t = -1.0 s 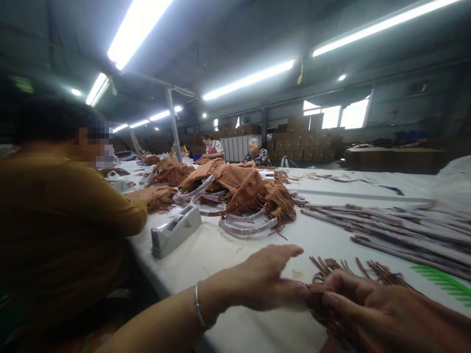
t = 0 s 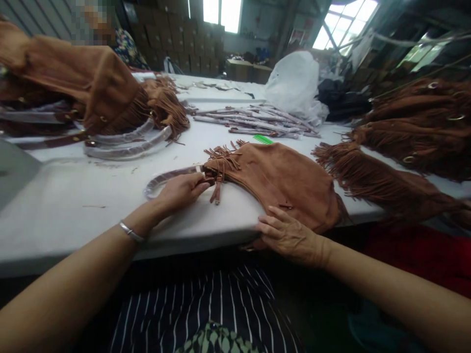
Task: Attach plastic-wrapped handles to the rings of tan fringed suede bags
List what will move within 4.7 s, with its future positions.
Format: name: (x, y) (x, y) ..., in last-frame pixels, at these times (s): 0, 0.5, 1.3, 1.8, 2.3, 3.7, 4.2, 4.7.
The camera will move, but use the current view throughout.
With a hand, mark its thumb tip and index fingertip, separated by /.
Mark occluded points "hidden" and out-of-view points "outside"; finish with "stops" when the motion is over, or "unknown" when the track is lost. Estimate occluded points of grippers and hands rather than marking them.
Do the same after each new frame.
tan fringed suede bag: (287, 186) (252, 155) (235, 154) (234, 156) (232, 155) (235, 153) stops
plastic-wrapped bag handle: (153, 184) (166, 134) (163, 139) (160, 140) (163, 141) (170, 139) (169, 140) (163, 145)
left hand: (208, 183)/(202, 188) (176, 145)/(176, 154) (176, 150)/(179, 158) (175, 149)/(176, 156) (182, 154)/(178, 161) (183, 153)/(180, 161) (184, 155)/(182, 163) (183, 168)/(182, 173)
right hand: (270, 242)/(261, 240) (200, 171)/(206, 169) (203, 161)/(197, 153) (203, 162)/(198, 154) (200, 163)/(195, 157) (204, 162)/(199, 159) (203, 163)/(196, 161) (201, 171)/(195, 171)

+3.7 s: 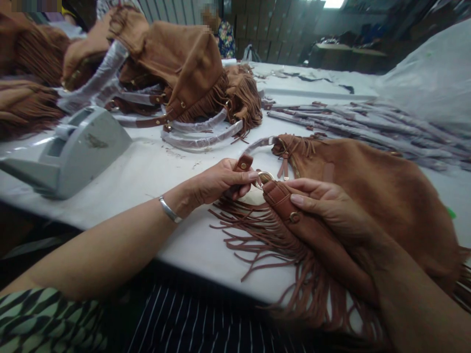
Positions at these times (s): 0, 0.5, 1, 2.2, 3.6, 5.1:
tan fringed suede bag: (364, 206) (368, 207) (370, 216) (380, 206) (358, 206) (344, 202)
plastic-wrapped bag handle: (248, 150) (246, 151) (237, 155) (242, 155) (238, 159) (236, 166)
left hand: (260, 174)/(250, 181) (261, 177)/(253, 185) (254, 197)/(247, 198) (265, 190)/(265, 193) (258, 203)/(255, 203) (250, 212)/(242, 214)
right hand: (289, 198)/(277, 186) (288, 199)/(273, 188) (281, 212)/(266, 202) (280, 191)/(274, 190) (267, 206)/(268, 208) (260, 224)/(259, 226)

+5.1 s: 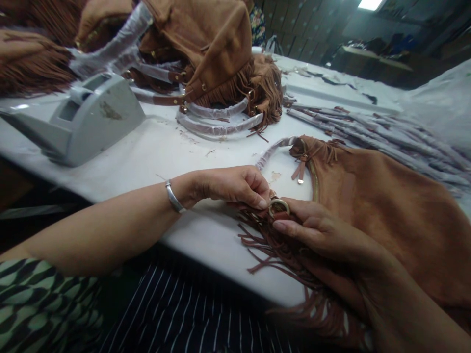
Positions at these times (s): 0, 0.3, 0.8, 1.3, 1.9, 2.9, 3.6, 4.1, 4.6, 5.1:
tan fringed suede bag: (383, 216) (398, 219) (398, 222) (402, 222) (382, 225) (402, 227) (390, 228) (387, 227) (386, 223) (390, 223)
plastic-wrapped bag handle: (263, 160) (267, 160) (263, 161) (269, 163) (265, 164) (261, 157) (254, 160) (254, 159) (253, 161) (257, 164)
left hand: (272, 210)/(261, 211) (277, 206)/(268, 207) (273, 215)/(265, 211) (275, 213)/(265, 210) (277, 217)/(272, 215) (277, 213)/(270, 217) (272, 217)/(267, 219) (272, 217)/(274, 219) (270, 218)/(268, 221) (263, 221)/(264, 226)
right hand: (279, 223)/(276, 225) (284, 222)/(279, 224) (278, 228)/(275, 231) (279, 232)/(275, 236) (282, 234)/(276, 235) (290, 223)/(283, 220) (286, 225)/(275, 220) (285, 223)/(278, 221) (282, 224)/(277, 224) (276, 230)/(273, 231)

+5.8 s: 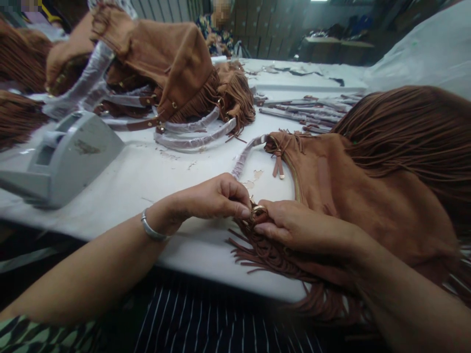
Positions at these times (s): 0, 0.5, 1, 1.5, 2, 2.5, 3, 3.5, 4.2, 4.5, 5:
tan fringed suede bag: (361, 201) (367, 207) (369, 218) (362, 218) (378, 218) (362, 208) (351, 214) (351, 211) (339, 205) (340, 202) (348, 204)
plastic-wrapped bag handle: (238, 167) (242, 162) (240, 159) (232, 160) (246, 152) (235, 157) (225, 165) (224, 166) (221, 171) stops
left hand: (249, 217)/(247, 217) (249, 213)/(246, 216) (245, 210)/(236, 213) (252, 219)/(242, 214) (269, 195)/(263, 197) (260, 199)/(258, 205) (249, 207)/(238, 213) (250, 214)/(246, 215) (243, 218)/(241, 220) (242, 220)/(240, 221) (244, 222)/(247, 223)
right hand: (260, 227)/(260, 224) (247, 214)/(263, 216) (243, 216)/(258, 219) (254, 229)/(259, 224) (259, 208)/(256, 207) (271, 195)/(271, 202) (263, 203)/(267, 211) (262, 201)/(267, 211) (254, 209)/(261, 216) (253, 212)/(261, 217) (255, 215)/(264, 217)

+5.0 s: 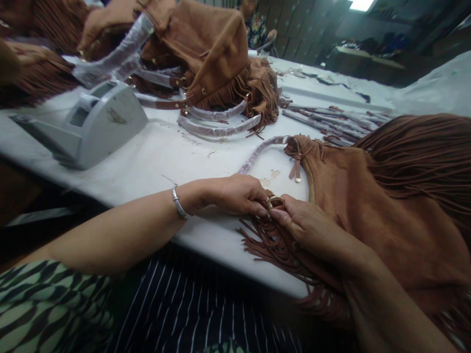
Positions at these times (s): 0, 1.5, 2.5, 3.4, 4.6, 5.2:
tan fringed suede bag: (372, 216) (370, 221) (381, 221) (385, 226) (397, 228) (396, 233)
plastic-wrapped bag handle: (249, 163) (252, 166) (262, 158) stops
left hand: (263, 215)/(263, 217) (265, 216)/(265, 220) (277, 209)/(272, 211) (273, 199)/(259, 199) (285, 207)/(274, 208) (267, 217)/(257, 208)
right hand: (272, 211)/(279, 215) (275, 218)/(287, 221) (279, 215)/(285, 220) (269, 210)/(282, 212) (285, 213)/(289, 209) (274, 224)/(277, 223)

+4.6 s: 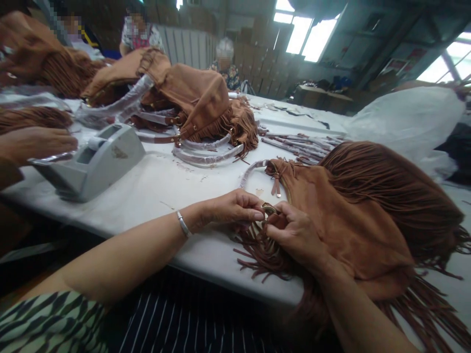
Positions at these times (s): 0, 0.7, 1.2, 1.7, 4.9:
tan fringed suede bag: (342, 226) (346, 230) (333, 210) (328, 228) hidden
plastic-wrapped bag handle: (244, 179) (243, 179) (238, 180) (224, 196) hidden
brown suede bag with long fringe: (390, 196) (390, 196) (390, 196) (390, 196) (469, 147)
left hand: (264, 218)/(258, 220) (253, 228)/(245, 222) (242, 223)/(248, 209) (272, 241)/(273, 227) (256, 181)/(253, 188)
right hand: (268, 224)/(270, 220) (261, 235)/(263, 234) unknown

